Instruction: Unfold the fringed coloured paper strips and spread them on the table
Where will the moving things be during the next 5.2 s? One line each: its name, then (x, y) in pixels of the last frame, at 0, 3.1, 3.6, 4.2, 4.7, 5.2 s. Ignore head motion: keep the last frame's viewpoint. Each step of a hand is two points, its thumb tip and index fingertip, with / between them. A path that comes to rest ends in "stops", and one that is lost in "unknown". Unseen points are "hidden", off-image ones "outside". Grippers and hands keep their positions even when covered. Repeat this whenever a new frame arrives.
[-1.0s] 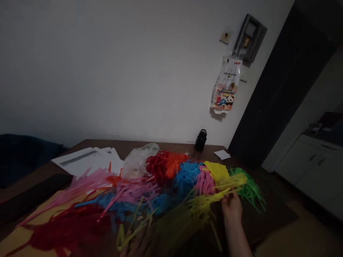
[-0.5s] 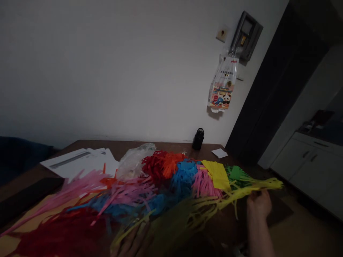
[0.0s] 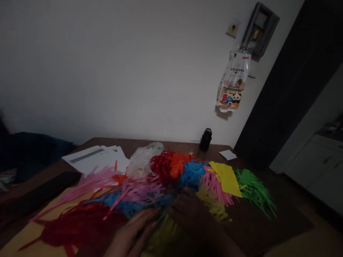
stack of yellow fringed paper: (177, 227) (163, 219) (158, 222) (156, 226) stops
right hand: (175, 207)/(173, 211) (155, 210)/(153, 211) (154, 209)/(154, 201) (154, 211)/(155, 203) unknown

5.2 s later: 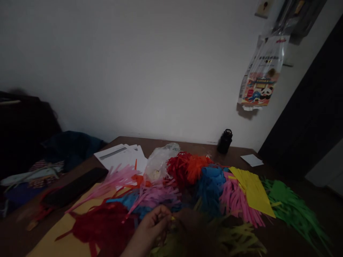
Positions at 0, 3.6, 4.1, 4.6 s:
stack of yellow fringed paper: (175, 239) (193, 253) outside outside
left hand: (173, 214)/(169, 222) (157, 200)/(155, 199) outside outside
right hand: (169, 225)/(168, 214) outside outside outside

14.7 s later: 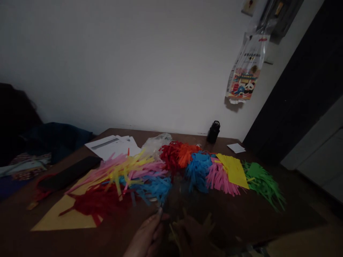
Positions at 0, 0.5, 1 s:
left hand: (165, 208)/(168, 219) (169, 217)/(169, 228) unknown

